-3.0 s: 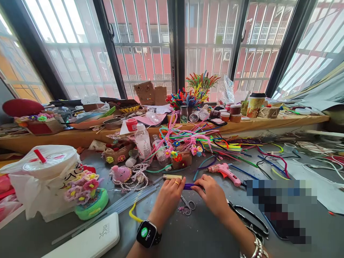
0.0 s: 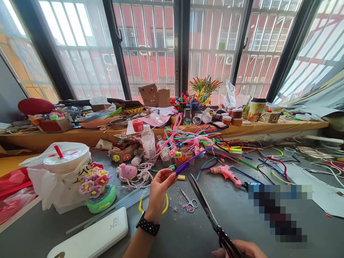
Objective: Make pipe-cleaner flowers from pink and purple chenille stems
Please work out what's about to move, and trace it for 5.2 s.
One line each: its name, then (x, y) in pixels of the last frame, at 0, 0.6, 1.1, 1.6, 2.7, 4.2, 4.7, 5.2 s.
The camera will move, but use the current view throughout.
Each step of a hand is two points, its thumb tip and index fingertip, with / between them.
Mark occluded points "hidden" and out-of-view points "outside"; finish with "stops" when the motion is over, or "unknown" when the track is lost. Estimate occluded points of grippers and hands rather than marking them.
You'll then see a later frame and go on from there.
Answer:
long folded purple pipe cleaner: (184, 166) (190, 170) (193, 173) (195, 174) (197, 177) (189, 174) stops
large black-handled scissors: hidden hidden hidden (198, 212) (196, 213) (219, 211) (228, 214) (228, 214)
short purple pipe cleaner piece: hidden hidden hidden hidden hidden (178, 179) (192, 196) (191, 195)
left hand: (175, 174)/(171, 172) (179, 176)/(171, 176) (182, 179)/(173, 182) (184, 179)/(176, 180) (184, 182)/(185, 192) (178, 175)/(180, 183) (195, 197)/(195, 197) (195, 197)/(188, 200)

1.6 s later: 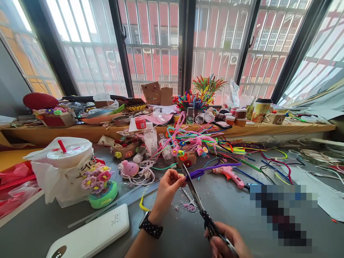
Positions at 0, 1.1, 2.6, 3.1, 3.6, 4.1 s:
large black-handled scissors: (203, 212) (202, 214) (224, 212) stops
short purple pipe cleaner piece: hidden hidden (180, 178) (195, 195) (193, 194) (186, 190)
left hand: (186, 178)/(178, 178) (187, 181)/(187, 191) (180, 174)/(182, 181) (198, 196)/(197, 197) (197, 196)/(190, 199) (186, 185)/(188, 193)
right hand: (214, 239)/(206, 241) (211, 240)/(203, 238) (231, 233)/(232, 231) (203, 210)/(197, 190) (192, 207)/(188, 193) (189, 190)/(188, 191)

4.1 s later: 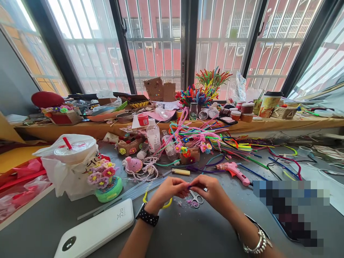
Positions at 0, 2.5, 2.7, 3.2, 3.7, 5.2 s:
left hand: (189, 181)/(191, 189) (173, 174)/(175, 172) (172, 174)/(175, 172) (173, 174)/(175, 173) (173, 174)/(175, 173) (169, 170)/(171, 166)
right hand: (192, 186)/(190, 187) (210, 151)/(210, 148) (208, 152)/(208, 149) (209, 154)/(209, 151) (211, 152)/(210, 149) (185, 194)/(179, 188)

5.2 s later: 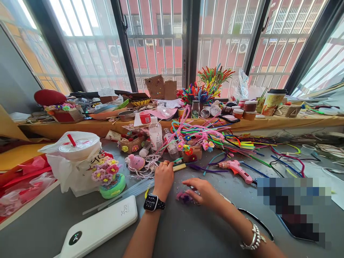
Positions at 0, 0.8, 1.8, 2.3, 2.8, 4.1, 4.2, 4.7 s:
long folded purple pipe cleaner: (196, 168) (202, 169) (201, 176) (203, 176) (201, 179) (201, 178) (202, 180) (208, 175)
left hand: (172, 167)/(174, 164) (196, 165)/(197, 166) (191, 175)/(198, 172) (204, 179)/(205, 179) (206, 181)/(204, 188) (208, 182)/(199, 186) (208, 181)/(199, 187) (201, 174)/(201, 178)
right hand: (188, 191)/(182, 185) (217, 175)/(215, 179) (210, 179)/(198, 192) (202, 183)/(200, 194) (206, 178)/(205, 180) (202, 189)/(201, 191) (200, 189)/(200, 193) (207, 179)/(211, 186)

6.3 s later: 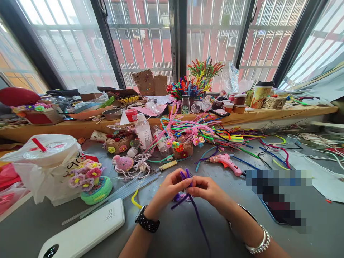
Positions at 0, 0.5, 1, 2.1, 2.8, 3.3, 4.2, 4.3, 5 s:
long folded purple pipe cleaner: (188, 182) (197, 175) (199, 171) (193, 193) (194, 189) (192, 181) (193, 174) (193, 174) (196, 175)
left hand: (192, 180)/(186, 184) (191, 176)/(187, 180) (194, 180)/(189, 174) (199, 188)/(195, 193) (201, 191)/(193, 192) (193, 179)/(187, 182) (187, 175)/(187, 172) (187, 175)/(186, 172) (188, 176)/(189, 177)
right hand: (188, 190)/(196, 194) (196, 174)/(201, 181) (199, 170)/(203, 178) (192, 178)/(195, 184) (194, 178)/(197, 183) (197, 173)/(200, 180) (197, 173)/(197, 176) (197, 173)/(196, 177) (197, 175)/(199, 179)

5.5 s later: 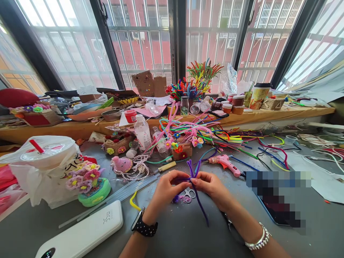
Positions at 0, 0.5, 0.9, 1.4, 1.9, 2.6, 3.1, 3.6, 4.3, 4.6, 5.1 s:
long folded purple pipe cleaner: (192, 178) (191, 181) (189, 183) (189, 186) (192, 179) (195, 175) (193, 176) (193, 175) (188, 176) (188, 179) (187, 179)
left hand: (191, 183)/(191, 179) (191, 186)/(191, 182) (190, 180)/(187, 181) (190, 182)/(186, 182) (189, 177)/(184, 178) (196, 186)/(190, 183) (184, 174)/(183, 174) (189, 175)/(187, 175) (186, 176)/(184, 178) (188, 180)/(188, 181) (185, 176)/(186, 178)
right hand: (193, 180)/(196, 184) (192, 181)/(192, 187) (189, 183)/(189, 188) (189, 186)/(189, 191) (193, 177)/(193, 182) (196, 173)/(197, 179) (193, 177)/(196, 182) (195, 173)/(197, 180) (195, 175)/(194, 177) (193, 178)/(192, 179) (194, 179)/(194, 177)

